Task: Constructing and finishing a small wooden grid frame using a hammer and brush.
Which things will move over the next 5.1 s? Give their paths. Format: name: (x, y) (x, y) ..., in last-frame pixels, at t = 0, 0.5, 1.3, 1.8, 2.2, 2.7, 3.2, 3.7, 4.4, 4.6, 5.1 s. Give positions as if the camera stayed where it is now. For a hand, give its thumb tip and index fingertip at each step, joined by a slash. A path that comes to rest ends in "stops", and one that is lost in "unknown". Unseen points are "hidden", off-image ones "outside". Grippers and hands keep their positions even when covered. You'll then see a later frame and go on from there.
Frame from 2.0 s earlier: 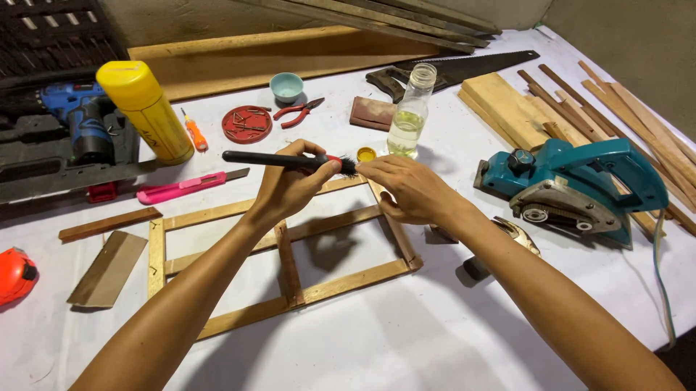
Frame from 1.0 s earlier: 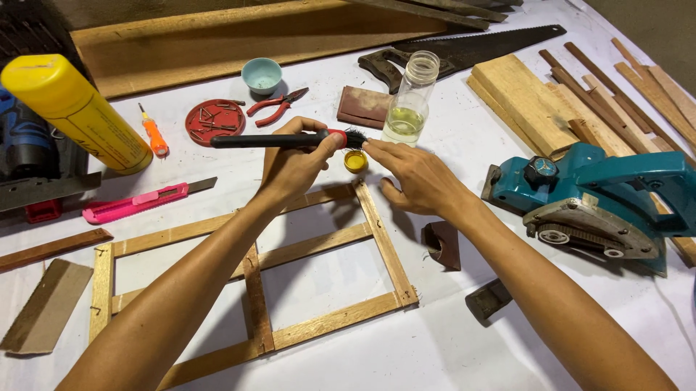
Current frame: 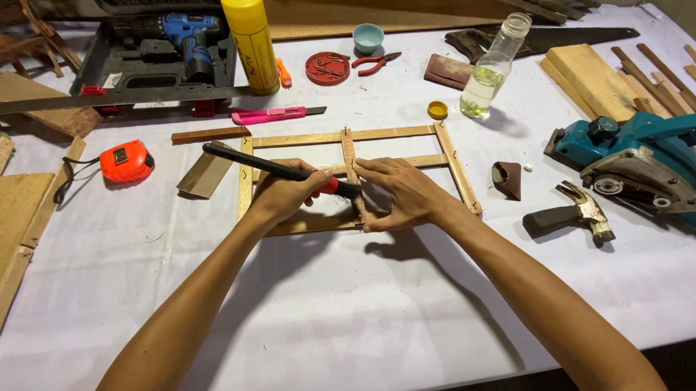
black brush with red collar: (284, 171) (307, 172) (309, 165) (307, 177) (298, 175) (304, 179) (297, 161) (307, 185) (282, 138) (295, 135) (297, 129)
left hand: (328, 171)/(321, 181) (345, 177)/(329, 179) (347, 169)/(329, 172) (349, 193)/(333, 198) (340, 171)/(325, 170) (343, 185)/(332, 200) (339, 167)/(328, 175) (349, 204)/(335, 206) (326, 136)/(318, 145) (337, 136)/(327, 146) (334, 127)/(326, 134)
right hand: (366, 233)/(358, 166) (364, 241)/(359, 169) (365, 239)/(362, 167) (365, 238)/(361, 167) (365, 238)/(362, 171) (365, 237)/(360, 168) (367, 237)/(362, 169) (366, 238)/(364, 170) (361, 206)/(364, 153) (350, 189)/(358, 136) (349, 191)/(361, 132)

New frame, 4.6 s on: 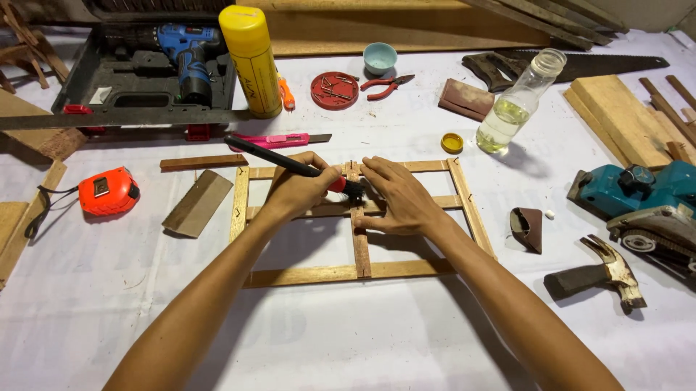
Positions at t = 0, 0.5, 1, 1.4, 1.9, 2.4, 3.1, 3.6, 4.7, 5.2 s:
black brush with red collar: (295, 166) (297, 156) (296, 160) (303, 181) (303, 159) (284, 173) (340, 159) (418, 120) (417, 114) (406, 107)
left hand: (341, 168)/(330, 177) (338, 155)/(330, 161) (335, 155)/(328, 165) (343, 186)/(330, 184) (338, 159)/(321, 163) (331, 180)/(318, 188) (390, 164)/(372, 161) (460, 123)/(441, 126) (452, 122)/(434, 125) (448, 113)/(432, 118)
right hand: (355, 226)/(365, 165) (354, 228)/(368, 159) (353, 227)/(367, 163) (354, 228)/(359, 167) (352, 228)/(359, 168) (355, 229)/(360, 169) (454, 192)/(455, 146) (456, 176)/(464, 129) (457, 167)/(465, 121) (457, 167)/(465, 121)

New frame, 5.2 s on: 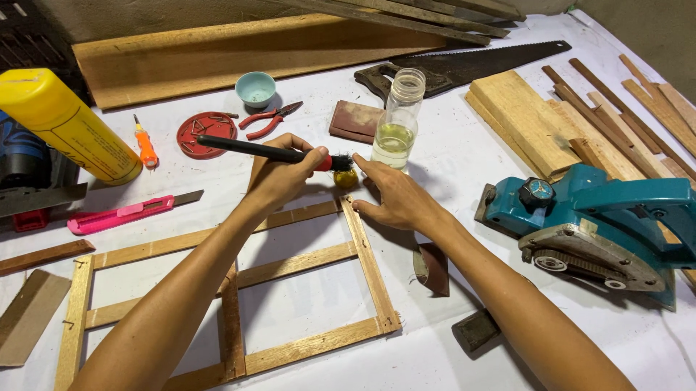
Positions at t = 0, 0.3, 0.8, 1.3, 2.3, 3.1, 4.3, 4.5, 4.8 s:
black brush with red collar: (277, 153) (263, 161) (181, 179) (55, 277) (156, 337) (176, 226) (148, 230) (157, 285) (146, 272)
left hand: (327, 154)/(315, 159) (310, 150)/(305, 168) (213, 147)/(240, 173) (101, 247)/(128, 264) (205, 330)/(193, 317) (212, 245)/(211, 255) (192, 231)/(195, 231) (199, 277)/(191, 273) (198, 267)/(193, 270)
right hand: (355, 209)/(357, 154) (355, 209)/(359, 153) (314, 229)/(300, 154) (223, 310)/(196, 236) (242, 331)/(232, 261) (242, 333)/(230, 264) (241, 330)/(242, 235) (247, 328)/(238, 251) (246, 327)/(239, 250)

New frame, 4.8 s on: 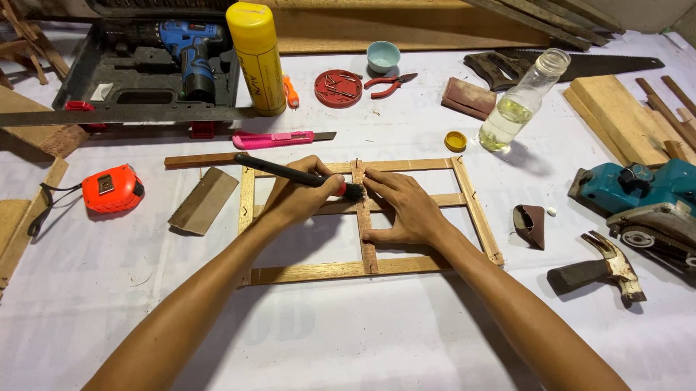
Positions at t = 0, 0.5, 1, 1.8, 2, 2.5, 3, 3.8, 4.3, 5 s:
black brush with red collar: (300, 176) (317, 170) (299, 169) (312, 178) (304, 181) (307, 155) (310, 189) (305, 147) (295, 159) (284, 180)
left hand: (343, 179)/(332, 184) (350, 166)/(332, 167) (346, 169)/(333, 174) (349, 177)/(338, 178) (343, 186)/(333, 188) (346, 156)/(333, 157) (347, 194)/(332, 193) (345, 146)/(338, 156) (314, 148)/(322, 169) (310, 195)/(272, 133)
right hand: (366, 238)/(365, 177) (364, 238)/(368, 177) (368, 239)/(372, 172) (365, 240)/(368, 169) (367, 237)/(366, 173) (364, 238)/(373, 163) (368, 234)/(370, 167) (363, 233)/(366, 164) (364, 227)/(363, 180) (335, 209)/(345, 147)

